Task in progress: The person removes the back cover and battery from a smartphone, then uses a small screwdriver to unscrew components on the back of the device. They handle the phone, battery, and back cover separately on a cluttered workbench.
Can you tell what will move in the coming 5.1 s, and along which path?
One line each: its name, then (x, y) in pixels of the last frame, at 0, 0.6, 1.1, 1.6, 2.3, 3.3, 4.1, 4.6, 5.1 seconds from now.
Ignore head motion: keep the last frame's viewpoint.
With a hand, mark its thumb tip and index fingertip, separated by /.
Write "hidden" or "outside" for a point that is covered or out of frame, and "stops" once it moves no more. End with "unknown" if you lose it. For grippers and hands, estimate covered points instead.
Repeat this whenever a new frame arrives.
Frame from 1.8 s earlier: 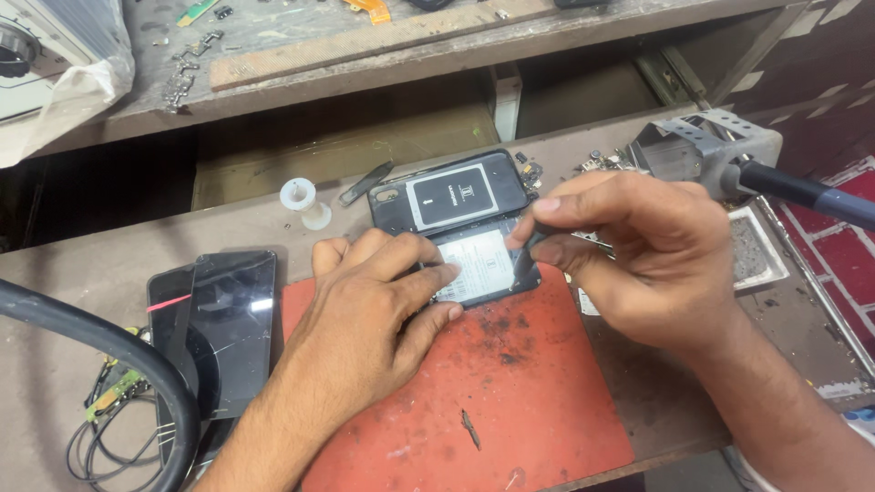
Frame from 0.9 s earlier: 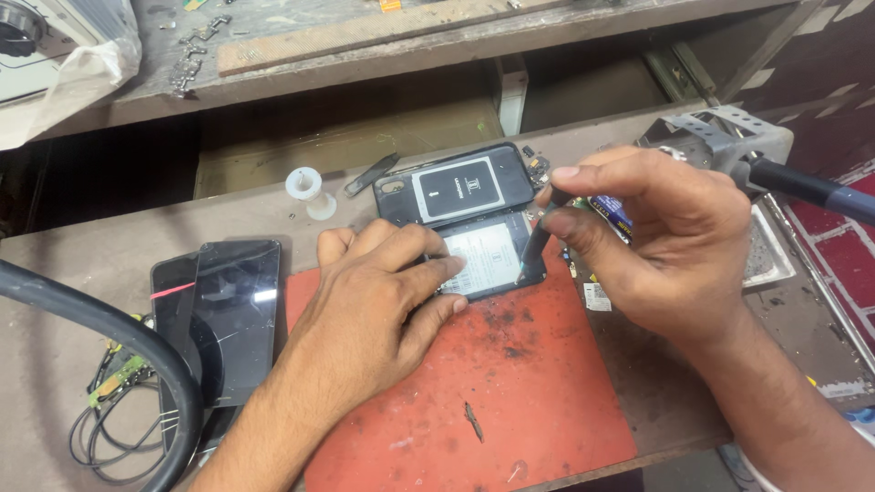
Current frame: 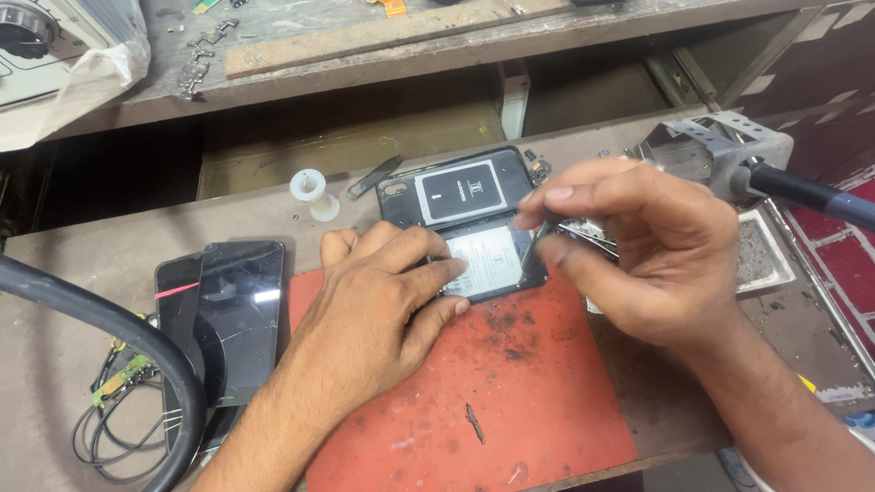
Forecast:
small black and green screwdriver: (539, 241) (544, 239) (544, 224) (596, 195) (598, 184) (602, 200) (587, 230) (588, 238) (598, 237)
left hand: (462, 309)/(461, 274) (463, 309)/(462, 274) (463, 307)/(465, 276) (513, 293)/(511, 289) (517, 301)/(525, 271) (514, 257)/(525, 222) (510, 298)/(503, 237) (510, 300)/(502, 239) (508, 302)/(498, 245)
right hand: (558, 246)/(565, 209) (556, 232)/(564, 196) (546, 235)/(552, 172) (597, 189)/(626, 128) (595, 180)/(633, 124) (604, 183)/(646, 137) (567, 244)/(620, 211) (583, 239)/(627, 214) (579, 254)/(630, 204)

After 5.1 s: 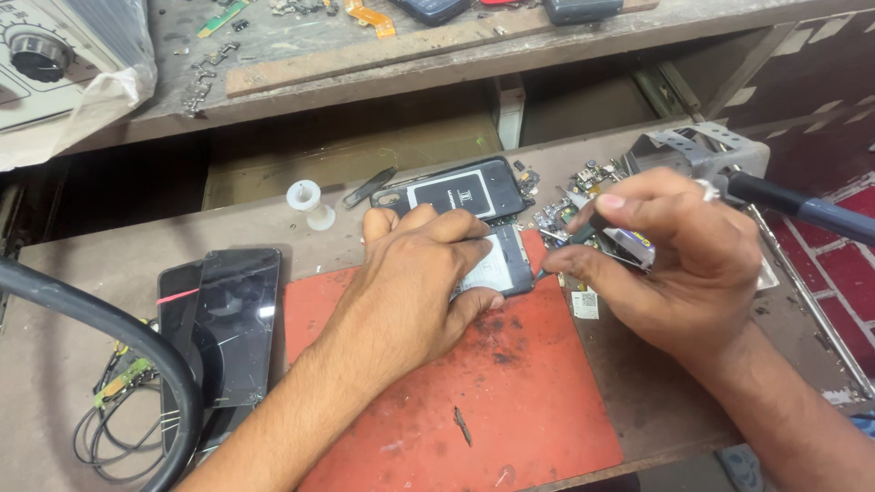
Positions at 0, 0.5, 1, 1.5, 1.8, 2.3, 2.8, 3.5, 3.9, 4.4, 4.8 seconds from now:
small black and green screwdriver: (573, 242) (538, 251) (553, 235) (551, 237) (554, 239) (550, 241) (557, 237) (550, 245) (555, 243) stops
right hand: (556, 259)/(601, 210) (536, 256)/(546, 226) (549, 244)/(576, 201) (539, 249)/(566, 210) (554, 254)/(579, 205) (560, 258)/(581, 212) (554, 244)/(580, 192) (564, 246)/(575, 202) (560, 241)/(579, 201) (558, 239)/(572, 195) (567, 244)/(580, 195)

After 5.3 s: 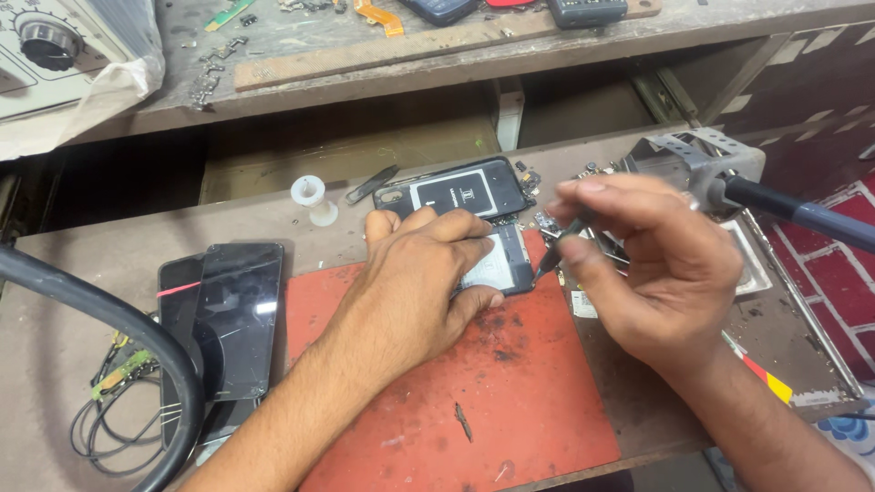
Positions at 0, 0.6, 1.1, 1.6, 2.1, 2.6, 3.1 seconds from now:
small black and green screwdriver: (565, 242) (566, 228) (612, 201) (625, 190) (627, 188) (623, 193) (604, 198)
left hand: (494, 303)/(486, 248) (492, 302)/(488, 248) (504, 291)/(523, 280) (538, 297)/(537, 282) (540, 249)/(521, 228) (474, 216)/(480, 212) (488, 308)/(465, 231)
right hand: (575, 243)/(593, 194) (563, 233)/(587, 164) (608, 203)/(649, 147) (618, 193)/(663, 139) (625, 191)/(669, 138) (618, 193)/(663, 137) (599, 203)/(648, 153)

